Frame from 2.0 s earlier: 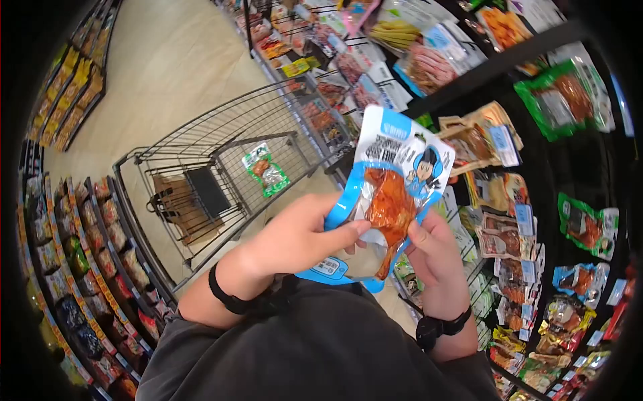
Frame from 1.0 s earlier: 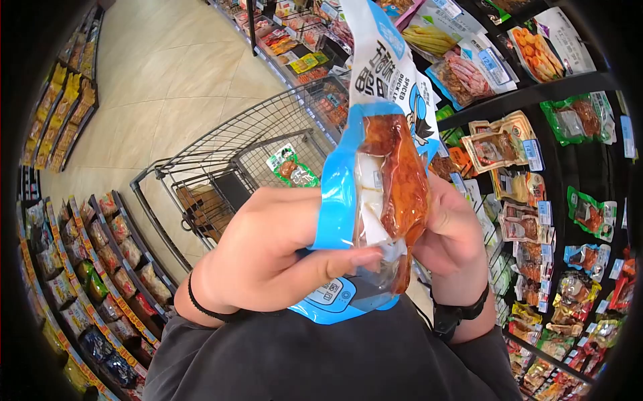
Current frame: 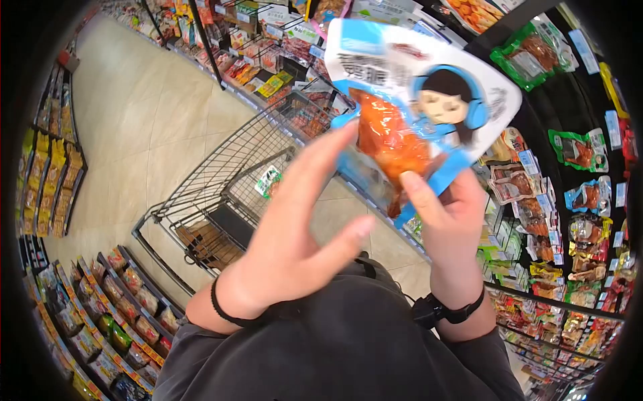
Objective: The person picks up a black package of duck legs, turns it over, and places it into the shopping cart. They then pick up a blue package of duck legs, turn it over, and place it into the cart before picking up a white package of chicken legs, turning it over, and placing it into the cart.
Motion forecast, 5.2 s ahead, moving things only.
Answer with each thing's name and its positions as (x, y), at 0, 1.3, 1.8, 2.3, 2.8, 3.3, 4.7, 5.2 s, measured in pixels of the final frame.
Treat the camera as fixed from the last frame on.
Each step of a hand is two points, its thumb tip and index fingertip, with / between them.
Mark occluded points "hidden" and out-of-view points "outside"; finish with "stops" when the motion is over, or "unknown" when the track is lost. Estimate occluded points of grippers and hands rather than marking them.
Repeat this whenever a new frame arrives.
blue duck leg package: (410, 122) (522, 238) (547, 246) (548, 264) (551, 263) (564, 257) (559, 277) (555, 278)
left hand: (359, 217)/(348, 134) (534, 230)/(527, 212) (552, 247)/(549, 235) (565, 265)/(556, 245) (566, 249)/(553, 240) (556, 263)/(557, 252) (563, 271)/(558, 270) (564, 264)/(558, 265)
right hand: (403, 182)/(411, 153) (536, 242)/(524, 230) (548, 257)/(544, 253) (552, 264)/(548, 260) (555, 263)/(551, 260) (565, 270)/(563, 260) (560, 286)/(559, 275) (562, 283)/(558, 273)

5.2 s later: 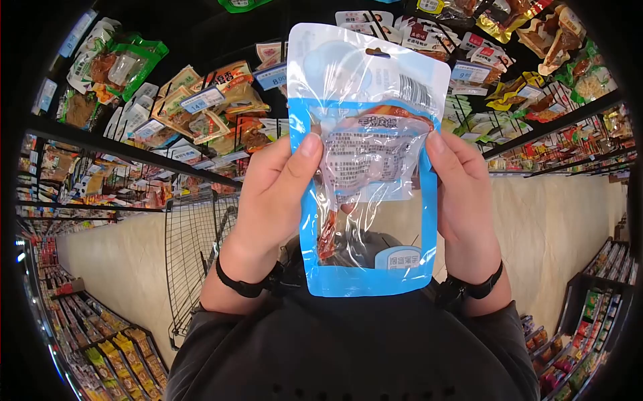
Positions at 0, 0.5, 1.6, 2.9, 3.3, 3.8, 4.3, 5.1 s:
blue duck leg package: (368, 165) (359, 156) (331, 157) (376, 147) (377, 174) (345, 159) (326, 153) (363, 142)
left hand: (312, 138)/(349, 133) (310, 132)/(340, 127) (322, 194)/(310, 121) (346, 178)/(345, 121) (321, 150)/(340, 131) (290, 135)/(311, 117) (265, 116)/(283, 105) (306, 94)/(323, 88)
right hand: (437, 138)/(405, 129) (384, 158)/(375, 125) (426, 165)/(419, 113) (411, 179)/(407, 140) (417, 185)/(404, 170) (401, 170)/(384, 166) (390, 197)/(365, 178) (416, 167)/(389, 150)

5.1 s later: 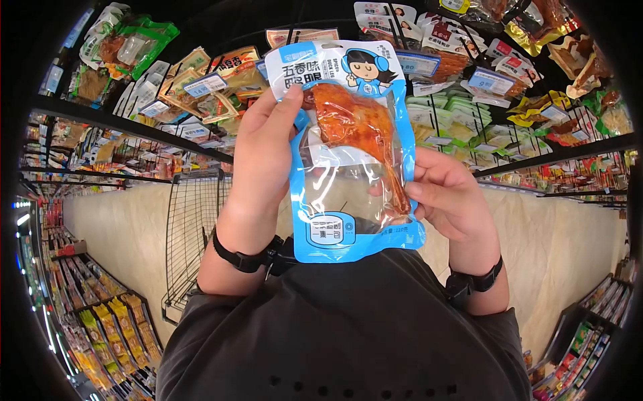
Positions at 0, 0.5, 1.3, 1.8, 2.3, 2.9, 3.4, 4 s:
blue duck leg package: (350, 150) (358, 123) outside outside outside outside outside outside
left hand: (297, 91)/(318, 85) (301, 97)/(323, 78) outside outside unknown
right hand: (408, 184)/(382, 160) (406, 172)/(387, 145) outside unknown

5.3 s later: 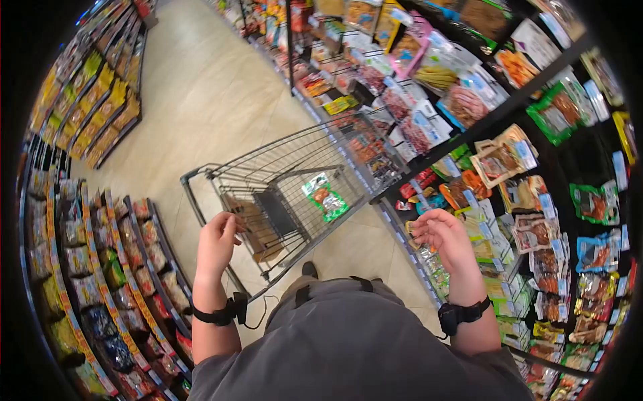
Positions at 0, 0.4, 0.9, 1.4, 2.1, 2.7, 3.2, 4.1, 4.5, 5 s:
green duck leg package: (325, 196) (325, 196) (325, 196) (325, 196) (320, 190) (287, 175) (293, 176) (482, 291) (513, 325) (516, 337)
left hand: (233, 217)/(238, 221) (239, 221)/(240, 222) (290, 206)/(289, 210) (313, 211)/(313, 214) (312, 189)/(315, 191) (278, 189)/(271, 177) (271, 246)/(261, 208) (498, 330)/(508, 301) (523, 355)/(532, 338) (525, 363)/(534, 349)
right hand: (430, 221)/(422, 220) (363, 204)/(356, 203) (339, 179)/(334, 181) (338, 189)/(337, 191) (327, 183)/(325, 185) (298, 171)/(293, 175) (298, 194)/(290, 187) (518, 330)/(519, 307) (529, 358)/(535, 342) (534, 359)/(533, 353)

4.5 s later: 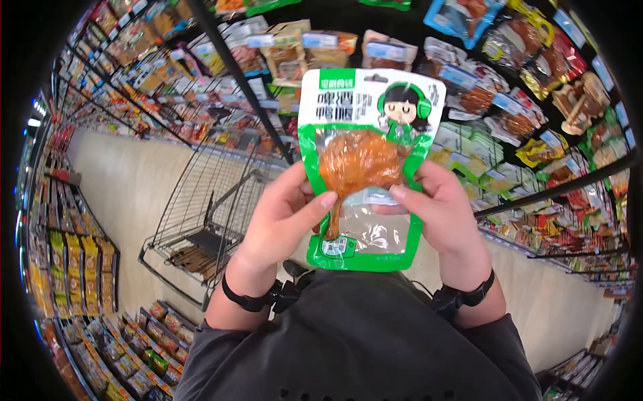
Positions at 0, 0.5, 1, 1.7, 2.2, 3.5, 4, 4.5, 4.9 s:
green duck leg package: (366, 170) (444, 180) (430, 122) (335, 15) outside (360, 11) outside outside outside
left hand: (334, 195)/(337, 161) (427, 204)/(430, 171) (404, 132)/(406, 107) (326, 20)/(341, 11) (340, 20)/outside (334, 9)/(345, 5) (347, 4)/outside outside (356, 2)/outside
right hand: (398, 190)/(382, 160) (472, 187)/(457, 179) (465, 127)/(445, 119) (361, 26)/(347, 8) (337, 9)/outside (379, 21)/(378, 14) (392, 9)/(392, 1) outside (399, 8)/(399, 3)

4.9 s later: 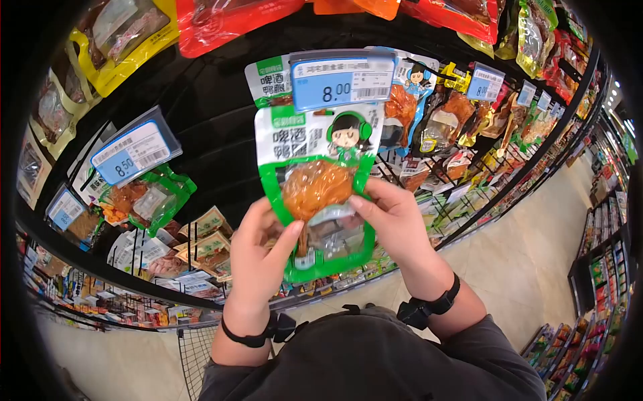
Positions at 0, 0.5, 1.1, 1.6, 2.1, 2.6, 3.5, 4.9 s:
green duck leg package: (321, 190) (338, 223) (348, 206) (318, 159) (322, 145) (318, 154) (311, 133) (306, 115)
left hand: (302, 225)/(286, 198) (315, 258)/(298, 232) (326, 246)/(306, 216) (308, 195)/(281, 165) (307, 186)/(282, 161) (307, 196)/(275, 175) (299, 153)/(282, 146) (215, 246)/(212, 226)
right hand: (354, 201)/(345, 186) (363, 238)/(356, 231) (378, 221)/(369, 213) (360, 172)/(352, 161) (366, 161)/(357, 149) (372, 162)/(359, 150) (347, 157)/(343, 130) (361, 200)/(348, 184)

